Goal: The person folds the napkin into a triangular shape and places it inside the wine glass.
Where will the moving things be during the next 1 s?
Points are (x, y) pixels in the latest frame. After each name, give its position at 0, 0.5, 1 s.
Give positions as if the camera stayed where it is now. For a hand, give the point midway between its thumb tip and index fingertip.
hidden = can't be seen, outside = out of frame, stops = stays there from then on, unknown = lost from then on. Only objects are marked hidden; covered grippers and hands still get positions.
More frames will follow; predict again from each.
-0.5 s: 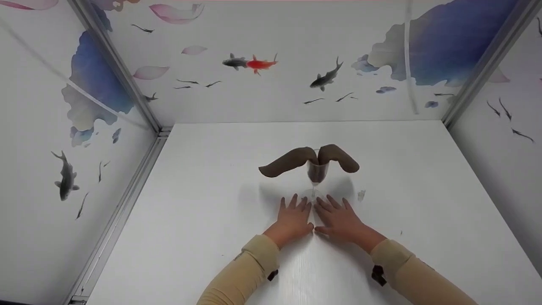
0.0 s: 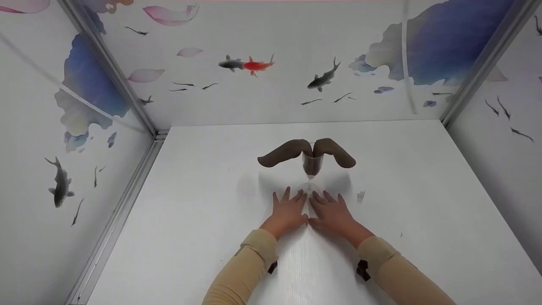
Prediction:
wine glass with folded brown napkin: (313, 165) (311, 157) (310, 152)
left hand: (310, 205) (310, 196) (310, 192)
right hand: (313, 209) (311, 200) (312, 196)

